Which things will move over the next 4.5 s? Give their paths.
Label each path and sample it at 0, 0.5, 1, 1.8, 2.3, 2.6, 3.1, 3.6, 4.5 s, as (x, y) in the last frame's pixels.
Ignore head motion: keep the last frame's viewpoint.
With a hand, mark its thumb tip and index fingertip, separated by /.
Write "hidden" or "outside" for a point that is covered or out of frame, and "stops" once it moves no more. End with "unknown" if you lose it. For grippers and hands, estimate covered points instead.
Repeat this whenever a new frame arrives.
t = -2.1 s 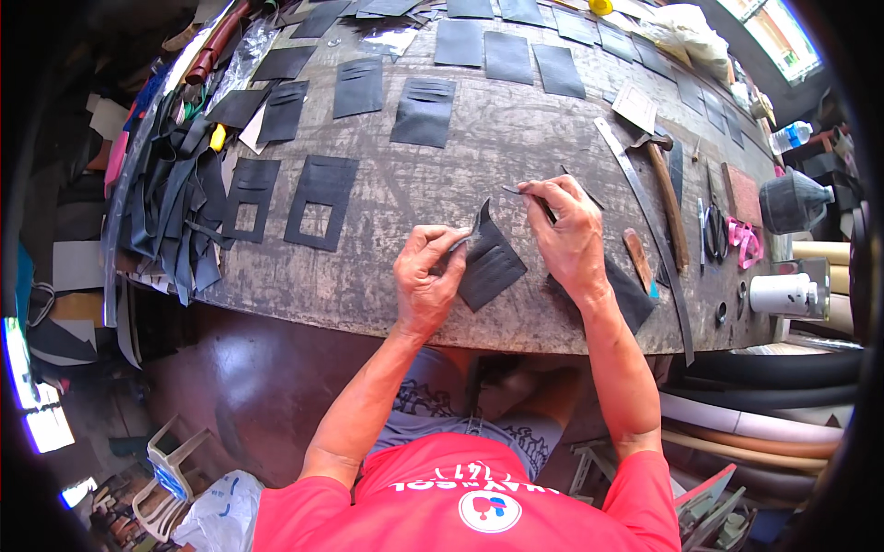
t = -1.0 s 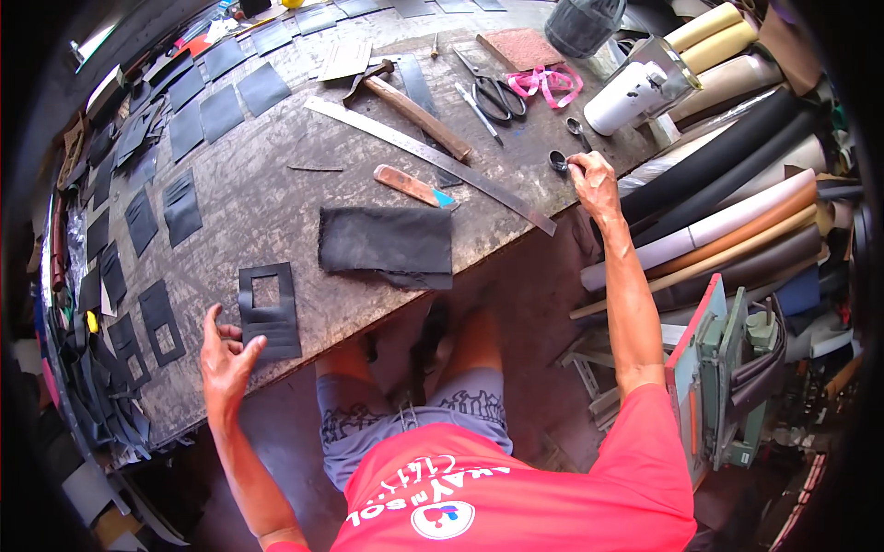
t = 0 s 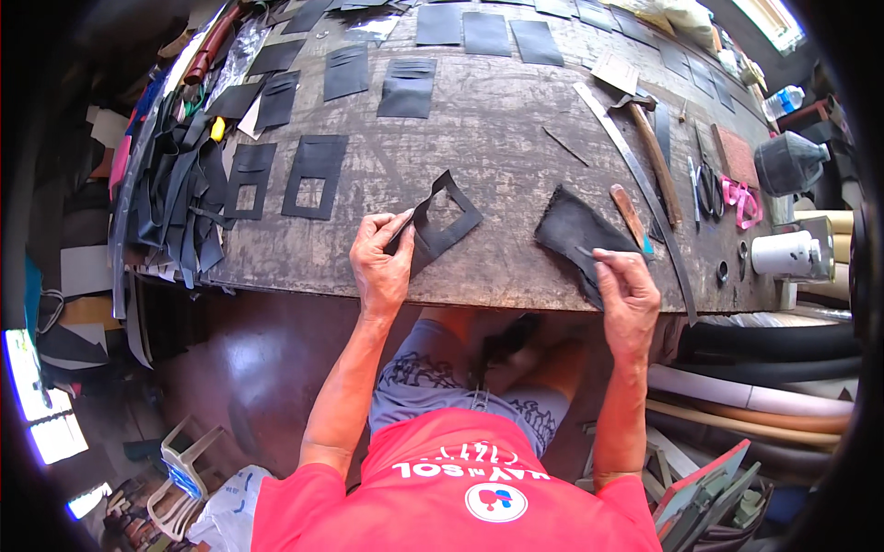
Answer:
black leather wallet panel with window cutout: (435, 225) (431, 224) (421, 222) (472, 216) (432, 240) (412, 249) stops
black frayed cloth: (580, 237) (580, 237) (580, 237) (580, 237) (599, 240) (498, 207) (522, 183) (537, 282) (426, 305)
thin applicator stick: (588, 254) (472, 187) (437, 213) (723, 286) (726, 296) stops
left hand: (411, 229)/(408, 209) (414, 238)/(413, 218) (415, 239)/(414, 218) (409, 195)/(404, 153) (394, 228)/(360, 185) (374, 239)/(369, 214) (386, 250)/(390, 234) (374, 247)/(385, 228) (312, 230)/(319, 205)
right hand: (602, 268)/(600, 253) (488, 199)/(485, 185) (453, 223)/(447, 211) (730, 287)/(734, 287) (571, 245)/(579, 215) (502, 225)/(486, 190) (534, 187)/(526, 161) (538, 307)/(512, 270) (406, 319)/(387, 283)

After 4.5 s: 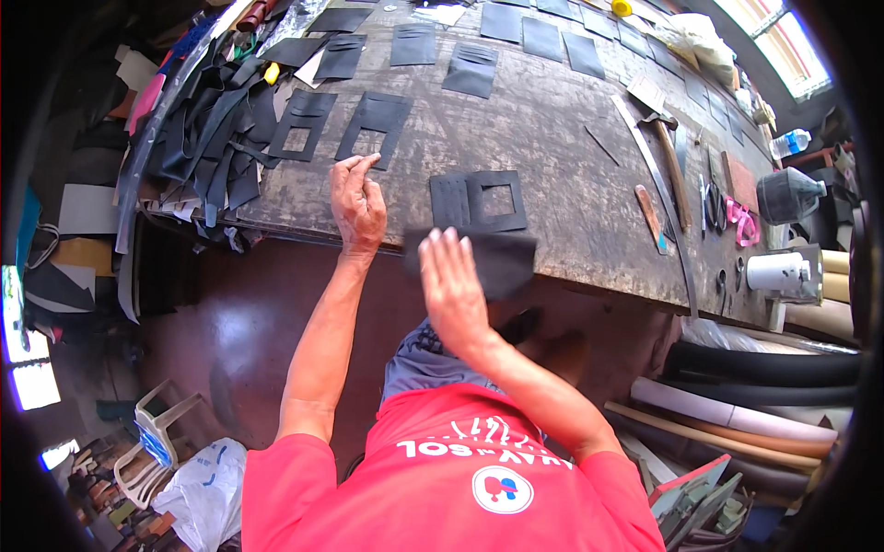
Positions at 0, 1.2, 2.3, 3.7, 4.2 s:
black frayed cloth: (472, 262) (491, 194) (536, 287) (512, 194) (538, 194)
left hand: (363, 180)/(376, 156) (364, 182)/(372, 158) (422, 268)/(399, 218) (435, 201)/(409, 147) (443, 202)/(434, 151)
right hand: (446, 277)/(435, 238) (497, 190)/(471, 153) (510, 294)/(505, 247) (474, 197)/(461, 173) (518, 202)/(500, 169)

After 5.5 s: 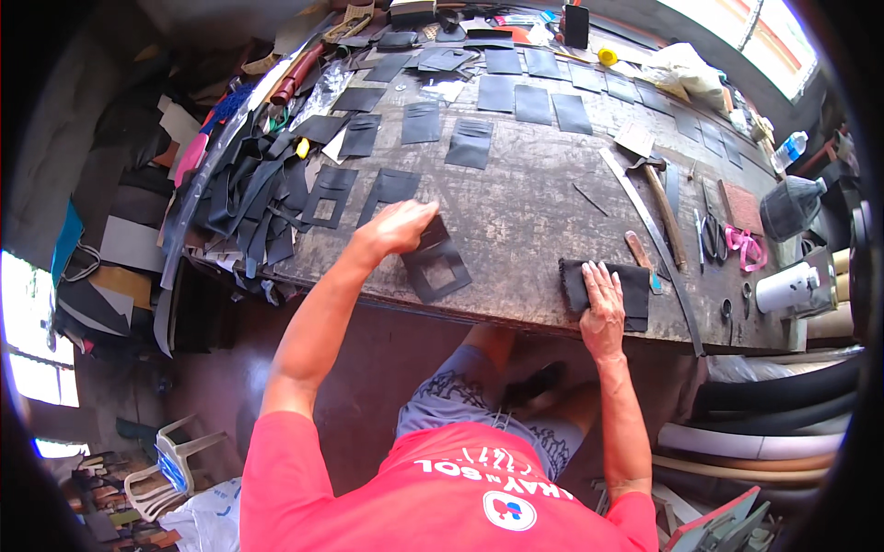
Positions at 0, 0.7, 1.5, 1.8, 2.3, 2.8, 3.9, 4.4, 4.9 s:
black leather wallet panel with window cutout: (432, 258) (443, 210) stops
black frayed cloth: (605, 293) (602, 291) (586, 277) (587, 279) (592, 253) (600, 191) (596, 185) stops
left hand: (409, 226)/(421, 212) (411, 319)/(374, 279) (427, 322)/(389, 280) (526, 301)/(511, 247) (544, 242)/(538, 200) (551, 220)/(536, 183) (562, 229)/(553, 201) stops
right hand: (595, 301)/(584, 264) (588, 299)/(582, 259) (561, 273)/(562, 238) (564, 270)/(565, 235) (558, 239)/(567, 211) (572, 211)/(575, 174) (569, 222)/(579, 183) (570, 222)/(580, 181) (572, 208)/(583, 179)

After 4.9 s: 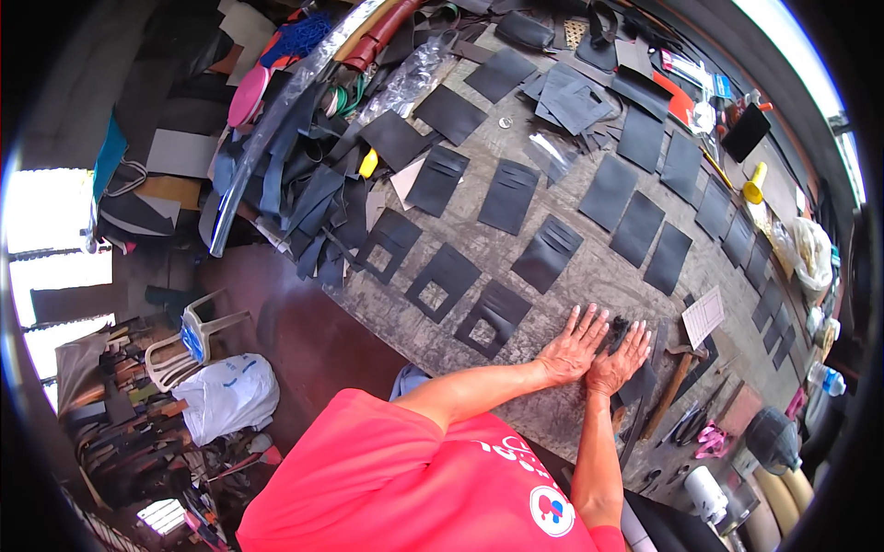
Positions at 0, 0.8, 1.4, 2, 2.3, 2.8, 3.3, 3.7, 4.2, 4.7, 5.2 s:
dark leather rectangle: (394, 139) (394, 139) (394, 139) (397, 139) (380, 101) (444, 119) (459, 86) (474, 66) (469, 59) (498, 68) (498, 68)
dark leather rectangle: (450, 115) (450, 115) (450, 115) (450, 115) (450, 115) (453, 102) (456, 89) (497, 70) (483, 59) hidden hidden
left hand: (593, 356)/(603, 325) (590, 355)/(602, 325) (520, 235)/(522, 227) (374, 128)/(364, 122) (355, 87)/(353, 76) (431, 115)/(413, 98) (447, 63)/(454, 55) (465, 37)/(469, 36) (457, 33)/(470, 14) (632, 134)/(610, 104) (637, 129)/(635, 116)
right hand: (611, 338)/(638, 323) (610, 339)/(638, 322) (606, 345)/(640, 323) (605, 348)/(638, 323) (604, 349)/(637, 324) (603, 351)/(636, 326) (600, 354)/(634, 326) (595, 355)/(633, 326) (594, 354)/(632, 326) (585, 353)/(628, 326) (582, 352)/(623, 325)

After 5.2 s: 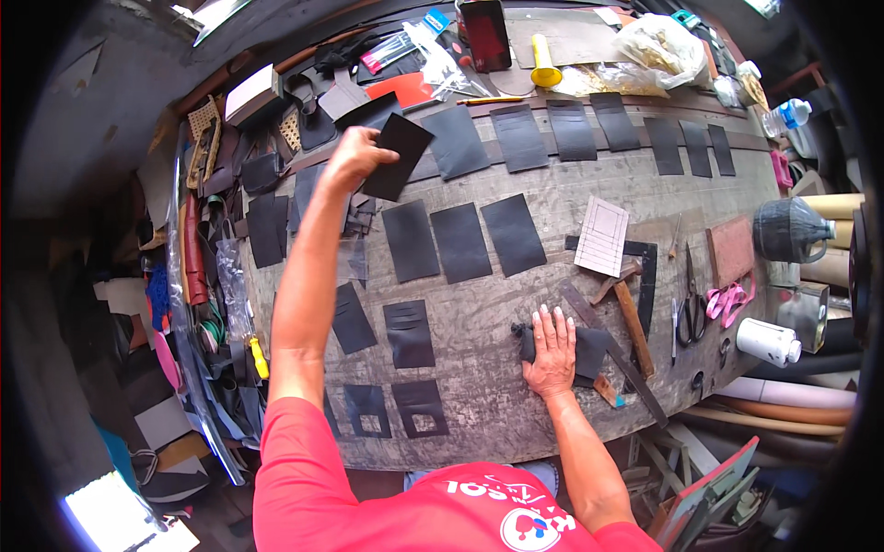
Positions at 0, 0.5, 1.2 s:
black leather rectangle: (396, 156) (372, 119) hidden
left hand: (394, 153)/(385, 142) (359, 117)/(359, 101) (425, 131)/(417, 133)

